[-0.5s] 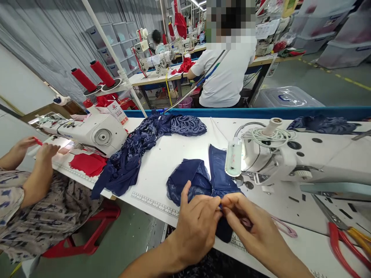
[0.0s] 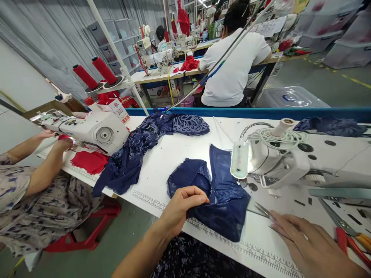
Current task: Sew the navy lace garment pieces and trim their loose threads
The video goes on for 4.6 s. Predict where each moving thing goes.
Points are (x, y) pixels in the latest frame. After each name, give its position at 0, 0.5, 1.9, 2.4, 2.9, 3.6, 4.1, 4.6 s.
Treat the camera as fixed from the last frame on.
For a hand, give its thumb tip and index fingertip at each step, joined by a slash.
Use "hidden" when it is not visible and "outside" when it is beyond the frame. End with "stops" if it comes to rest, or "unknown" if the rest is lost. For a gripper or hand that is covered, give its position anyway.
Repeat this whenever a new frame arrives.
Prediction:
pink-handled scissors: (276, 221) (235, 223) (216, 215) (271, 211) (286, 216) stops
thin dark stick tool: hidden (248, 251) (223, 234) (242, 234) (263, 235) (256, 233) (250, 234) hidden
left hand: (206, 197)/(207, 202) (213, 200)/(215, 205) (202, 193)/(203, 199) (208, 206)/(210, 207) (216, 219)/(227, 217) (225, 219)/(226, 220) (219, 214)/(218, 219) (218, 220)/(217, 224)
right hand: (297, 228)/(275, 220) (238, 234)/(234, 218) (215, 221)/(217, 225) (268, 217)/(269, 210) (231, 218)/(228, 231) (230, 219)/(228, 232) (227, 223)/(229, 238) (234, 230)/(230, 224)

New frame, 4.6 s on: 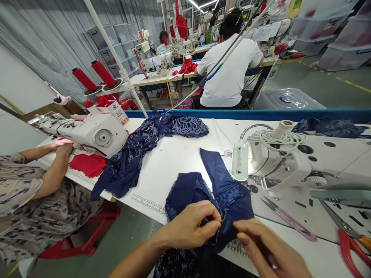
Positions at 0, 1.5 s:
navy lace garment piece: (212, 201) (190, 193)
left hand: (219, 223)/(218, 227) (183, 223)/(193, 227)
right hand: (235, 233)/(232, 227) (219, 216)/(204, 210)

